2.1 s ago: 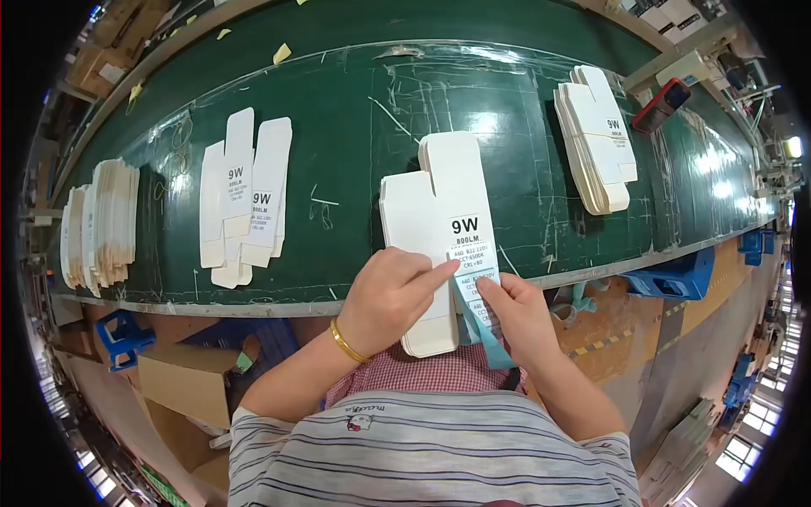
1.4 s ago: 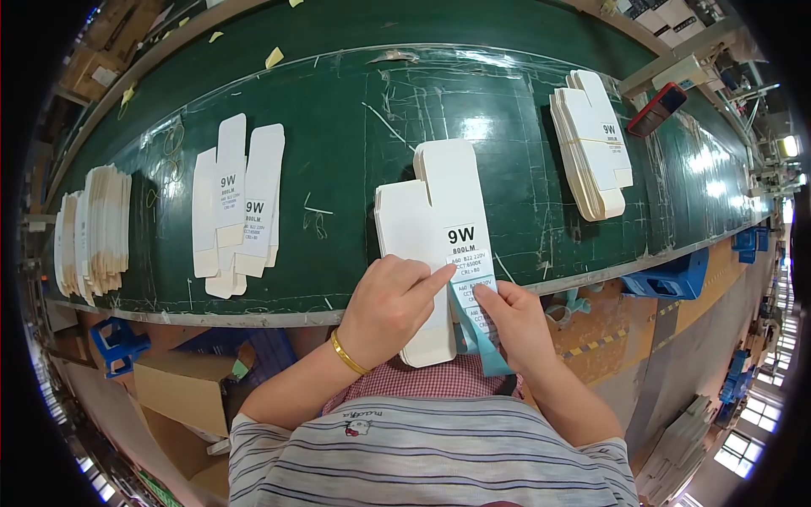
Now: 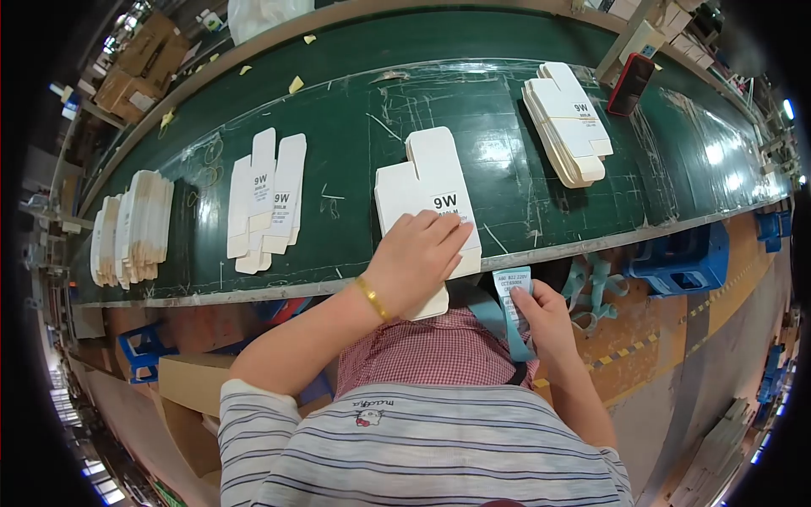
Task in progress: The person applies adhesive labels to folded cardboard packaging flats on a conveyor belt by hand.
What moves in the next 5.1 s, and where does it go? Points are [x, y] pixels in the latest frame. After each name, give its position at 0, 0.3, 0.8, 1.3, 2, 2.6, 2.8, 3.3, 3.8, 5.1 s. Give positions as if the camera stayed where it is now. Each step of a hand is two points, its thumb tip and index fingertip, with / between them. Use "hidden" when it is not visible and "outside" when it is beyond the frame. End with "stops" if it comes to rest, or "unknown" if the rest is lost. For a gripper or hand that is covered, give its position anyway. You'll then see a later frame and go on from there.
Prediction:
label strip with blue backing: [514, 302] [517, 302] [523, 272] [514, 273] [494, 279] [546, 323] [574, 330] [550, 337] [528, 345] [733, 287]
white 9W carton flat: [427, 210] [427, 210] [415, 226] [389, 211] [263, 232] stops
left hand: [455, 255]/[467, 233] [450, 259]/[453, 245] [420, 261]/[423, 251] [365, 224]/[349, 184] [449, 296]/[453, 242] [530, 281]/[559, 272] [550, 310]/[556, 323] [536, 301]/[520, 288] [521, 293]/[515, 307] [218, 32]/[228, 28]
right hand: [517, 292]/[508, 292] [514, 290]/[507, 290] [532, 260]/[532, 245] [520, 264]/[516, 253] [504, 274]/[506, 265] [562, 314]/[559, 300] [602, 340]/[597, 320] [596, 341]/[583, 324] [536, 330]/[539, 328] unknown

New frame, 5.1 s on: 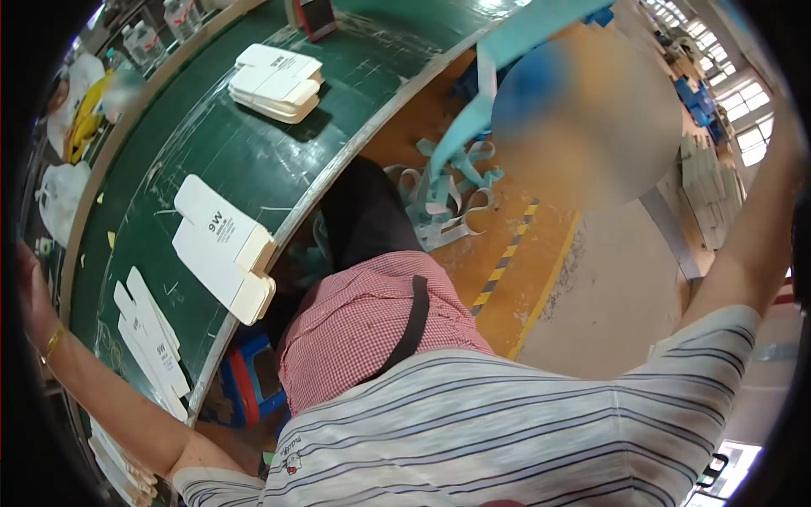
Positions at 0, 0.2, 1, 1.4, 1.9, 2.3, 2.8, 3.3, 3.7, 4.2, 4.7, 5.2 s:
label strip with blue backing: [520, 38] [517, 34] [97, 209] [114, 327] [168, 287] [265, 231] [449, 156] [251, 332] [186, 353] [292, 320] [204, 393] [212, 308]
left hand: [39, 248]/[42, 241] [49, 231]/[51, 223] [306, 234]/[290, 227] [324, 313]/[308, 290] unknown
right hand: [682, 35]/[681, 33] [714, 55]/[713, 51] [224, 361]/[202, 294] [265, 480]/[223, 418] unknown

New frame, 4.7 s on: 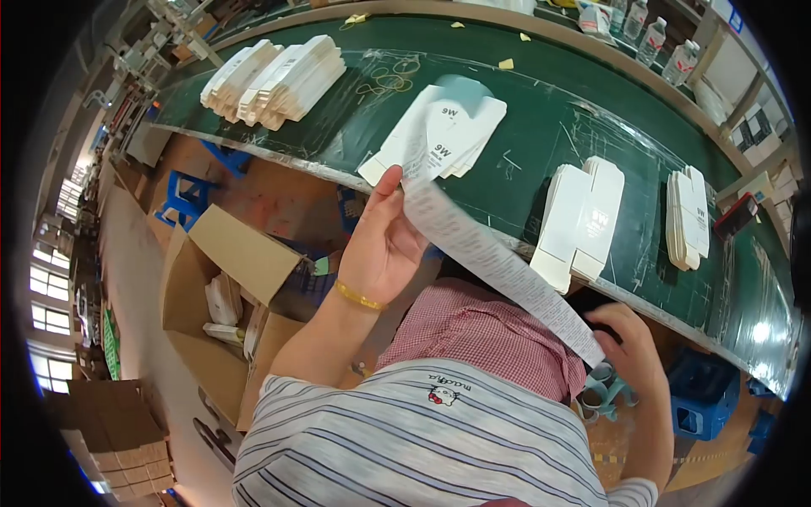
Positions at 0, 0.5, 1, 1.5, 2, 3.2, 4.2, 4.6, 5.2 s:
label strip with blue backing: [488, 257] [578, 263] [614, 285] [608, 274] [612, 274] [603, 253] [589, 274] stops
left hand: [389, 195]/[392, 170] [527, 264]/[546, 236] [612, 273]/[631, 261] [594, 256]/[605, 236] [606, 255]/[605, 250] [596, 232]/[601, 228] [568, 238]/[590, 228] stops
right hand: [596, 338]/[593, 318] [580, 292]/[572, 287] [607, 294]/[615, 282] [610, 275]/[615, 261] [618, 265]/[620, 265] [599, 262]/[599, 260] [598, 261]/[585, 261] stops

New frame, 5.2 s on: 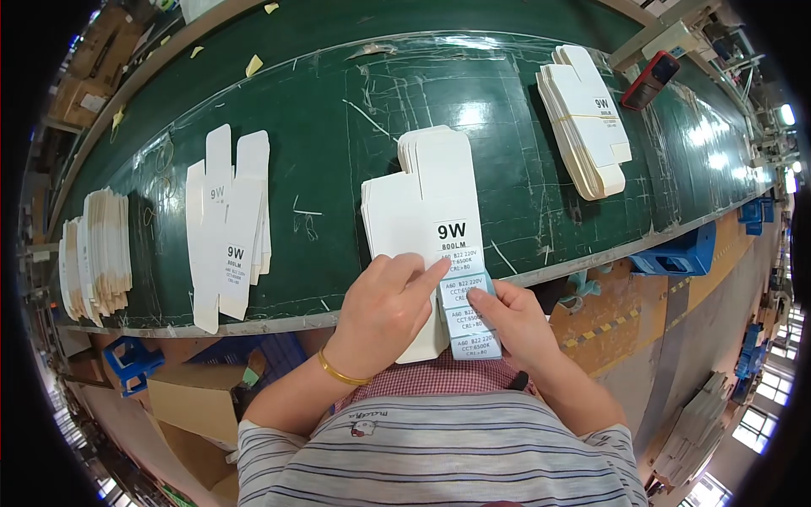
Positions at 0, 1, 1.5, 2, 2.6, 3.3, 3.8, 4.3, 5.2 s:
label strip with blue backing: [469, 311] [477, 349] [475, 350] [469, 373] [481, 348] [471, 314] [470, 314] [467, 317] [497, 319]
white 9W carton flat: [422, 238] [422, 238] [348, 223] [227, 232] stops
left hand: [421, 295]/[444, 265] [444, 313]/[453, 283] [333, 334]/[329, 335] [451, 371]/[455, 341] [456, 346]/[462, 334] [414, 296]/[440, 276] [418, 292]/[442, 269] [427, 284]/[449, 262] [423, 305]/[443, 289]
right hand: [473, 293]/[458, 293] [492, 344]/[478, 346] [487, 353]/[471, 341] [480, 377]/[471, 343] [483, 337]/[482, 333] [471, 294]/[456, 295] [470, 293]/[456, 299] [466, 321]/[459, 316] [524, 328]/[529, 328]

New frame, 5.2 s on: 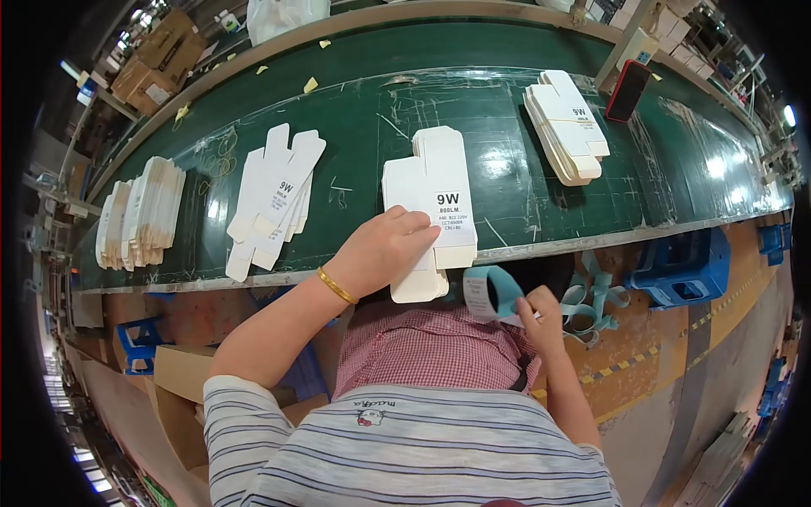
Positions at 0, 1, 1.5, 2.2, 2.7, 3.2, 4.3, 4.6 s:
label strip with blue backing: [493, 294] [473, 297] [481, 301] [471, 289] [460, 258] [457, 261] [454, 300] [482, 307]
white 9W carton flat: [428, 212] [268, 195] [256, 199] stops
left hand: [419, 245]/[435, 230] [283, 227]/[289, 210] [472, 334]/[477, 299] [446, 271]/[451, 259] [411, 220]/[415, 193] [410, 236]/[430, 216] [427, 229]/[446, 210] [429, 249]/[441, 231]
right hand: [518, 303]/[523, 306] [493, 309]/[493, 302] [492, 331]/[496, 312] [468, 286]/[474, 288] [462, 254]/[451, 260] [457, 240]/[445, 251] [460, 305]/[454, 309] [490, 310]/[480, 314]

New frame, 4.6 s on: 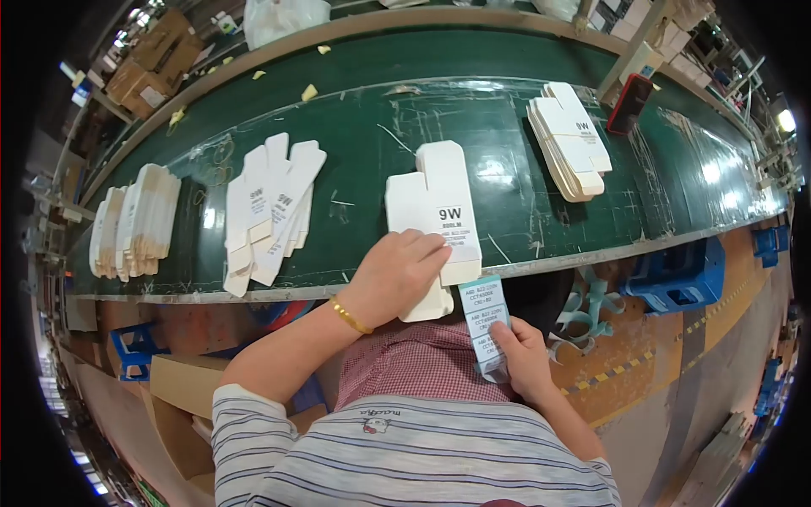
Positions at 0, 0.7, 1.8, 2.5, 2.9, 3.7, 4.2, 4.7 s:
label strip with blue backing: [487, 324] [469, 314] [460, 289] [465, 277] stops
white 9W carton flat: [432, 223] [270, 208] stops
left hand: [435, 269]/[448, 251] [308, 250]/[308, 237] [438, 265]/[443, 253] [418, 258]/[438, 236] [421, 253]/[438, 232] unknown
right hand: [494, 328]/[485, 331] [483, 309]/[476, 310] [464, 293]/[460, 287] [465, 259]/[455, 267] [465, 259]/[455, 266] [465, 261]/[455, 268] [467, 260]/[456, 268] [464, 279]/[459, 284]

